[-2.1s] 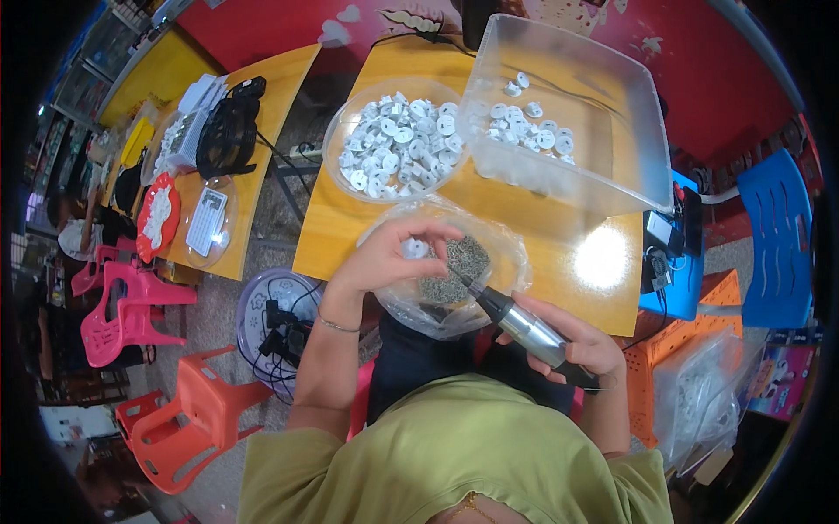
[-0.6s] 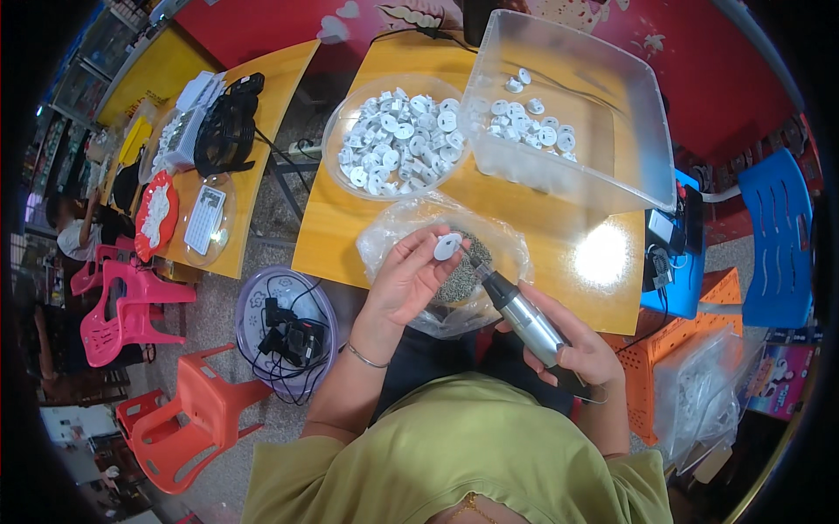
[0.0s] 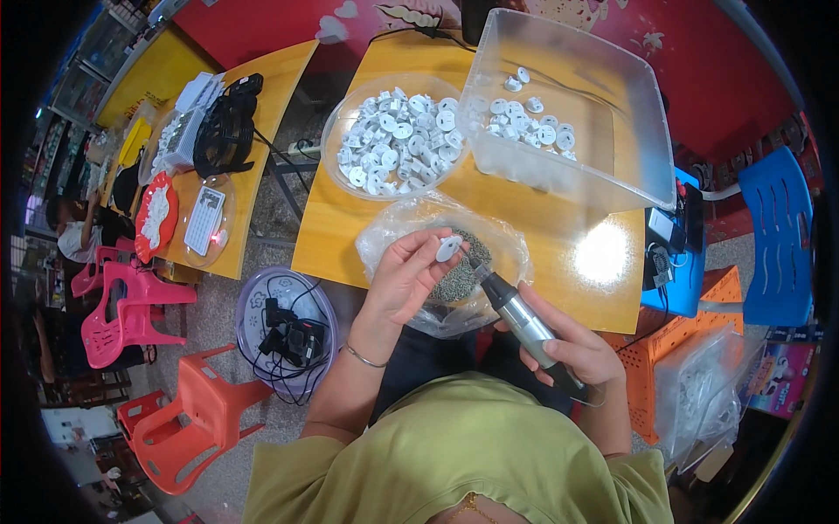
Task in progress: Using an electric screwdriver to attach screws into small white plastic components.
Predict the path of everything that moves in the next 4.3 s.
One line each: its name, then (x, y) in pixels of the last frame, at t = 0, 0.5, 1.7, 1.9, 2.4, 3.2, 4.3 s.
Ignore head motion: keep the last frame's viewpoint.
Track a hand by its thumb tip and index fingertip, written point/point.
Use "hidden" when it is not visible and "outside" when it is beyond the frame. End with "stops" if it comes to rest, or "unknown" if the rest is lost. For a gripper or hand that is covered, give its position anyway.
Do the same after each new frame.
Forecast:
silver and black electric screwdriver: (526, 325) (523, 326) (568, 280) (570, 278) (566, 303) (530, 330) (530, 329)
small round white plastic component: (448, 248) (448, 250) (534, 122) hidden hidden hidden hidden
left hand: (434, 237)/(451, 229) (435, 237)/(451, 232) (540, 128)/(541, 109) (504, 105)/(494, 82) (408, 171)/(398, 155) (399, 178)/(392, 169) (456, 261)/(462, 250)
right hand: (553, 341)/(526, 285) (549, 343)/(524, 286) (592, 275)/(569, 242) (592, 277)/(569, 243) (598, 311)/(566, 263) (554, 331)/(525, 289) (565, 331)/(524, 289)

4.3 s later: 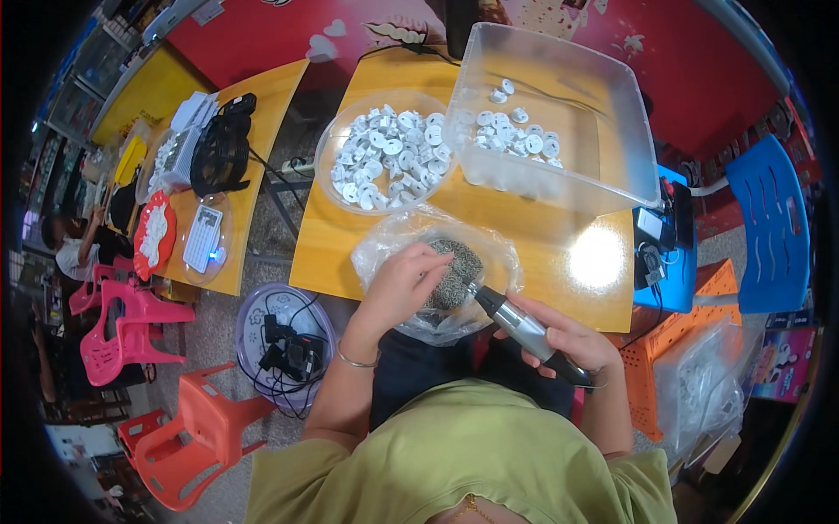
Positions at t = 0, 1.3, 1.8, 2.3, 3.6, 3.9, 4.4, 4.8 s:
silver and black electric screwdriver: (523, 330) (525, 337) (532, 329) (540, 335) hidden (524, 334) stops
small round white plastic component: hidden hidden (407, 239) (426, 243) (436, 249) (438, 250) stops
left hand: (448, 270)/(454, 259) (448, 272)/(457, 260) (421, 247)/(420, 208) (422, 240)/(430, 219) (424, 241)/(438, 228) (427, 242)/(441, 228) (428, 243)/(444, 230) (432, 243)/(447, 233)
right hand: (556, 329)/(515, 293) (557, 347)/(517, 300) (572, 348)/(524, 291) (582, 360)/(533, 291) unknown

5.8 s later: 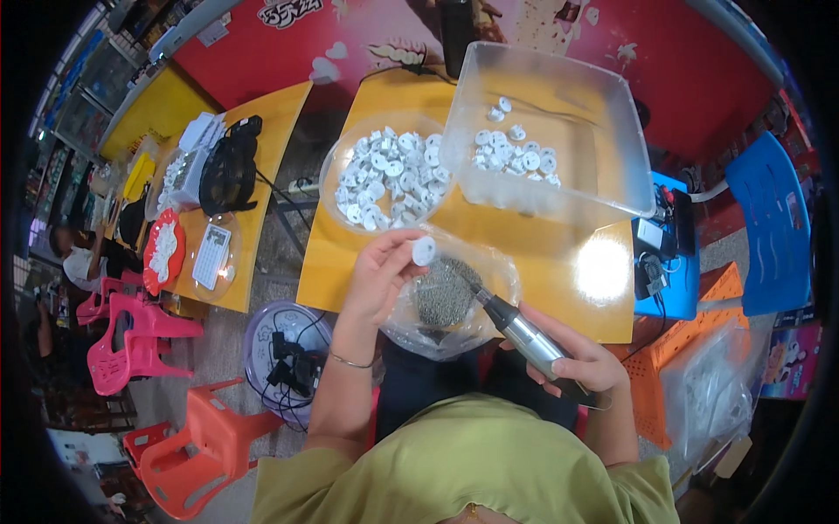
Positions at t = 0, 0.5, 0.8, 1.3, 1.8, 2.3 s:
silver and black electric screwdriver: (534, 343) (558, 302) (562, 300) (566, 299) (575, 299) (571, 293)
left hand: (415, 240)/(427, 231) (479, 124)/(473, 110) (468, 276)/(465, 265) (463, 292)/(463, 282) (460, 277)/(459, 272) (440, 256)/(446, 249)
right hand: (560, 362)/(527, 303) (576, 306)/(557, 267) (589, 296)/(565, 267) (590, 291)/(567, 264) (595, 287)/(573, 263) (595, 283)/(571, 261)

